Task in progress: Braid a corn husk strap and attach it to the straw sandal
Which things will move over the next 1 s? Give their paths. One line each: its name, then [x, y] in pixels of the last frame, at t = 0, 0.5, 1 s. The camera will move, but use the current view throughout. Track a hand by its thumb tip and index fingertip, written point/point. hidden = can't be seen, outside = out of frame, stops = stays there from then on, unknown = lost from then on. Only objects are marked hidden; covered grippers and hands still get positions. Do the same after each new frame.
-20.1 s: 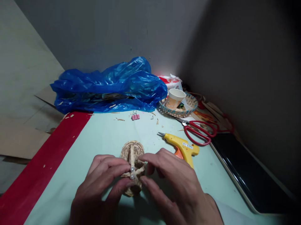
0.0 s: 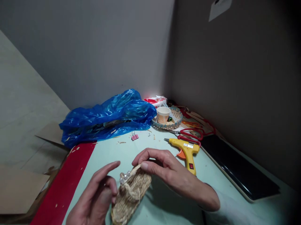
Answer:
woven straw sandal with pearl beads: [131, 195] [143, 195] [132, 190]
right hand: [139, 163]/[136, 169] [152, 163]/[148, 169] [142, 154]/[131, 152]

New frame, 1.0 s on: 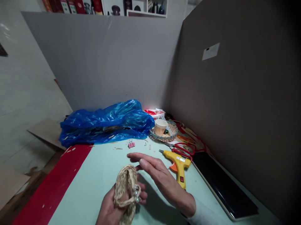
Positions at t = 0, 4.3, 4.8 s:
woven straw sandal with pearl beads: [127, 193] [67, 160] [93, 193]
left hand: [137, 185]/[136, 177] [65, 163]/[65, 161] [84, 191]/[92, 195]

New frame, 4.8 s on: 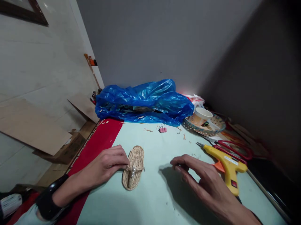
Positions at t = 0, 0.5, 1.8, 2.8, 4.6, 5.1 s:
woven straw sandal with pearl beads: [134, 167] [135, 169] [169, 169] [160, 188] [132, 144] [132, 141]
left hand: [126, 163]/[133, 169] [127, 162]/[134, 161] [152, 162]/[152, 155] [165, 177]/[155, 159] [130, 137]/[132, 134] [128, 139]/[129, 133]
right hand: [178, 167]/[173, 168] [184, 162]/[178, 166] [181, 163]/[182, 177] [173, 174]/[169, 182] unknown

